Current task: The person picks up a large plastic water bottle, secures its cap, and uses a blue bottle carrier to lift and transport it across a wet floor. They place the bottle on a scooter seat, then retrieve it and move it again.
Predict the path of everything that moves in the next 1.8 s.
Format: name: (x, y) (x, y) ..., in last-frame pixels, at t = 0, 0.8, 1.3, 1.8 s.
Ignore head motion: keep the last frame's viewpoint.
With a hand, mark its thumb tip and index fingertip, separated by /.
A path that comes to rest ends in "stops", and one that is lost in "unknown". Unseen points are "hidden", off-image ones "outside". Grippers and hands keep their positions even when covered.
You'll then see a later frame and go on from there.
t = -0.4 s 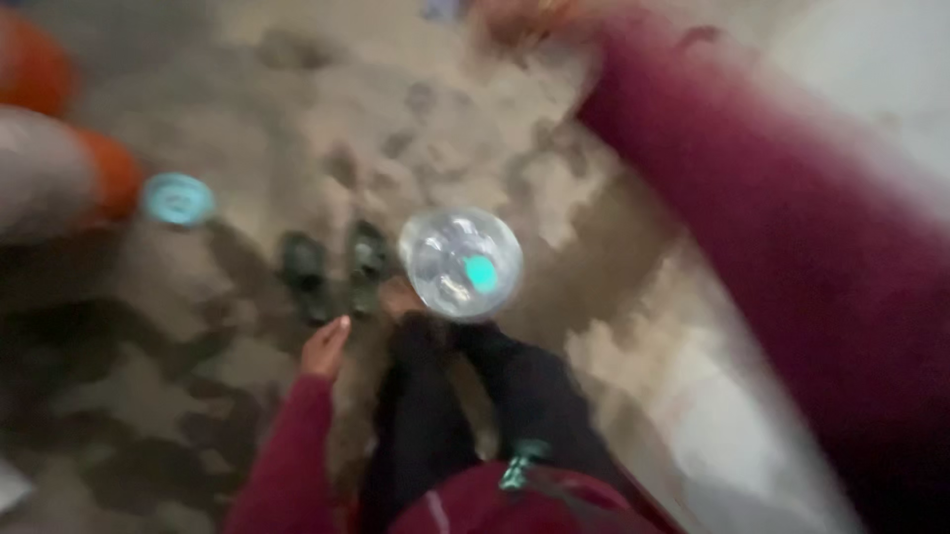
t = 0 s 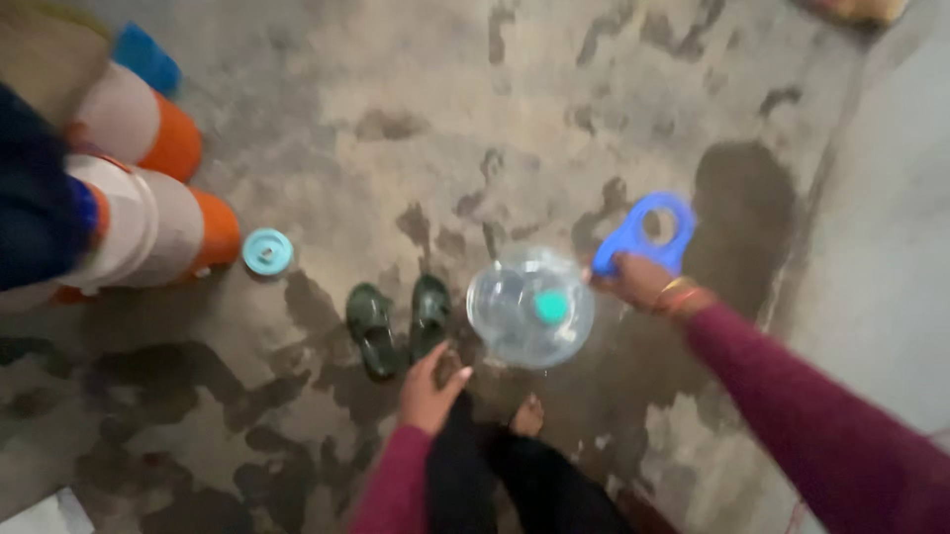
blue plastic bottle carrier: (644, 240) (603, 330) (606, 328) (560, 348)
left hand: (467, 367)/(442, 339) (542, 336)/(546, 315) (544, 338)/(541, 317) (530, 333)/(526, 323)
right hand: (575, 278)/(580, 263) (554, 329)/(558, 326) (553, 329)/(568, 331) (530, 380)/(541, 380)

